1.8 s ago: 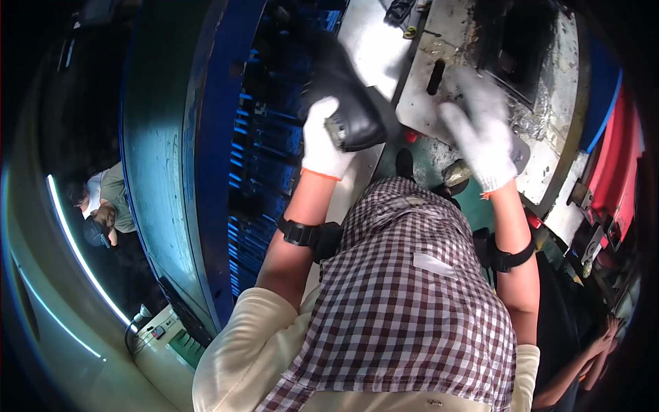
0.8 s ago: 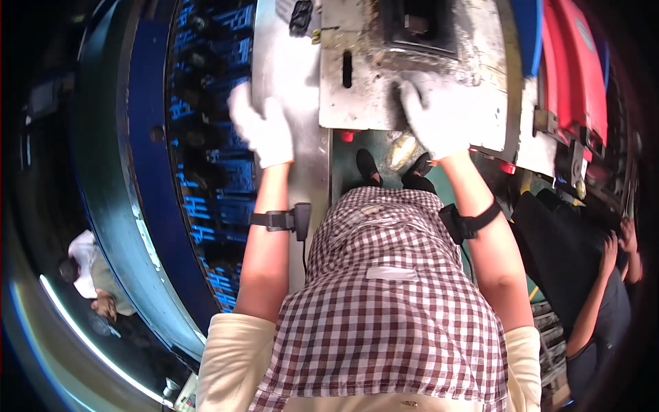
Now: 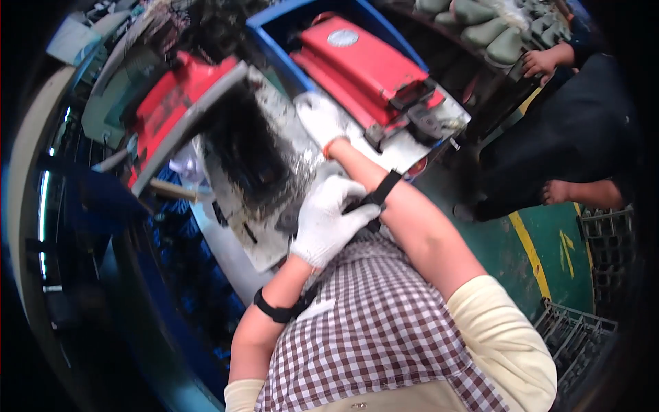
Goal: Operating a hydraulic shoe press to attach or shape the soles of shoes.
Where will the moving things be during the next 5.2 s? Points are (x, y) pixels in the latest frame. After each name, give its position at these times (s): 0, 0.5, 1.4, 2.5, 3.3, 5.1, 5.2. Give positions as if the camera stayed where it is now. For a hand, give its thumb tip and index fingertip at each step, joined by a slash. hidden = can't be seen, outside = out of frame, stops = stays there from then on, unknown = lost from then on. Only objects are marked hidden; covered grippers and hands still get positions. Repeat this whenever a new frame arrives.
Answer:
left hand: (369, 210)/(361, 196) (394, 195)/(394, 198) (300, 251)/(285, 249) (299, 249)/(291, 248) (284, 248)/(291, 250) (274, 381)/(285, 392) (268, 385)/(278, 393)
right hand: (299, 102)/(297, 102) (306, 170)/(305, 168) (425, 40)/(440, 17) (485, 60)/(499, 54) (425, 130)/(430, 121) (458, 90)/(462, 86) (454, 90)/(456, 87)

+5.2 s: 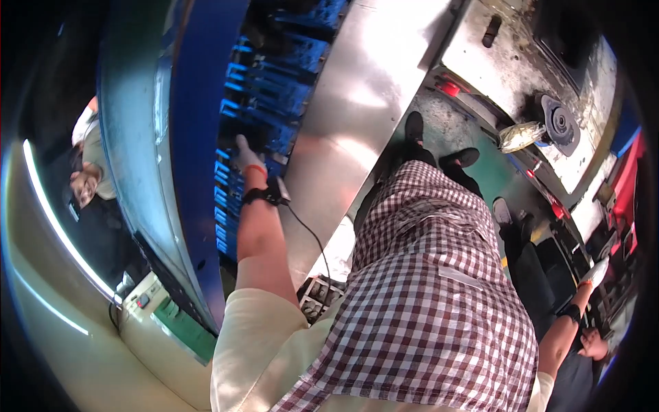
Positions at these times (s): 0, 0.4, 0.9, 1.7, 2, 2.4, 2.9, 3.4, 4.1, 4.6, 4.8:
black leather shoe on a last: (245, 134) (243, 140) outside (573, 19) (554, 40) hidden hidden hidden hidden hidden hidden
left hand: (238, 137)/(237, 148) (244, 141)/(247, 139) (450, 61)/(447, 47) unknown
right hand: (607, 255)/(607, 252) (604, 238)/(613, 234) (499, 64)/(527, 20) unknown

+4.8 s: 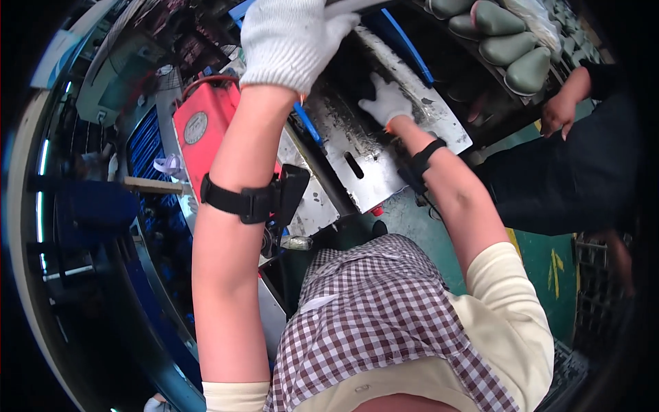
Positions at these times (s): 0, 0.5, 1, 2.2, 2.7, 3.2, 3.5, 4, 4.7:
black leather shoe on a last: (358, 84) (340, 132) (246, 191) (207, 323) (211, 321) (211, 321) hidden hidden hidden
black leather shoe on a last: hidden hidden hidden hidden (242, 365) (245, 360) (222, 314) (345, 135) (349, 77)
red hinged press lid: (345, 5) hidden hidden hidden hidden hidden hidden hidden (302, 8)
left hand: (346, 23)/outside (269, 146)/(289, 137) (214, 224)/(226, 195) (204, 326)/(205, 337) (234, 361)/(239, 356) (248, 365)/(248, 356) (242, 349)/(236, 327) (282, 185)/(260, 155) outside
right hand: (363, 103)/(375, 74) (391, 142)/(364, 142) (292, 188)/(280, 180) (316, 227)/(312, 212) (322, 217)/(319, 202) (308, 230)/(308, 216) (280, 251)/(277, 230) (353, 157)/(355, 119) (363, 105)/(354, 80)

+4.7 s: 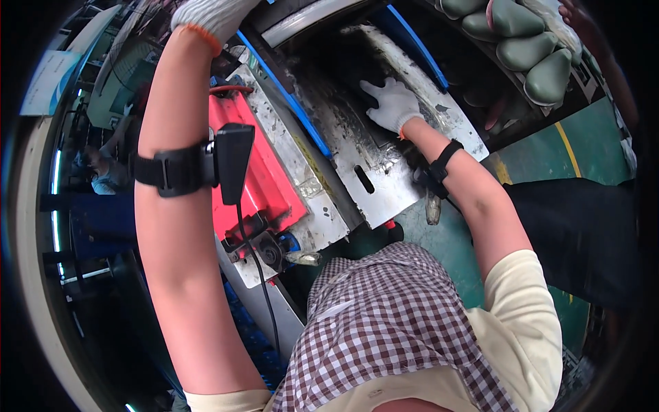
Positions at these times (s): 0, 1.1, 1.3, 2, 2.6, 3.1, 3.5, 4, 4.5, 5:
red hinged press lid: (299, 12) (399, 68) (389, 73) (377, 85) (368, 88) stops
metal cam latch with taped handle: (432, 191) (432, 191) (432, 191) (433, 168) (425, 164) (429, 166) stops
left hand: outside (396, 97)/(400, 56) (399, 118)/(408, 84) (392, 153)/(408, 136) (331, 187)/(336, 162) (273, 218)/(266, 207) (276, 220)/(271, 216) (279, 217)/(274, 213) (282, 218)/(276, 214) (276, 217)/(276, 214)
right hand: (375, 110)/(365, 84) (400, 129)/(410, 105) (450, 154)/(463, 141) (457, 192)/(449, 196) (451, 162)/(461, 149) (420, 123)/(426, 115) (321, 176)/(322, 173) (341, 223)/(342, 217) (302, 250)/(310, 231) (284, 255)/(275, 246)

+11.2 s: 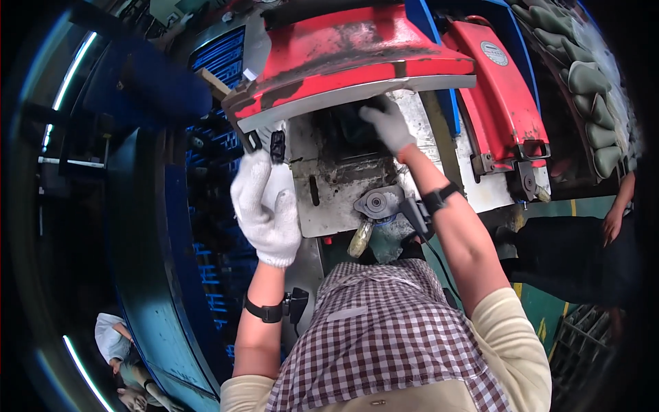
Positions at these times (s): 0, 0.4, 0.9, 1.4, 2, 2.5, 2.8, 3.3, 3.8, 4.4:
black leather shoe on a last: (355, 124) (304, 166) (279, 199) (301, 193) (272, 226) (243, 274) (210, 265) (217, 263) (217, 263) hidden
black leather shoe on a last: hidden hidden hidden hidden hidden hidden hidden (239, 318) (243, 325) (334, 139)
left hand: (291, 189)/(263, 159) (270, 188)/(296, 169) (244, 224)/(283, 211) (275, 219)/(279, 200) (285, 254)/(291, 231) (246, 267)/(249, 266) (212, 266)/(206, 274) (223, 321)/(236, 320) (260, 330)/(248, 331) (276, 207)/(247, 185)
right hand: (362, 111)/(365, 89) (351, 157)/(326, 157) (323, 185)/(293, 196) (346, 185)/(315, 196) (315, 245)/(301, 207) (372, 193)/(371, 179) (370, 196)/(365, 182) (380, 189)/(379, 176) (368, 199)/(369, 185) (336, 157)/(342, 120)

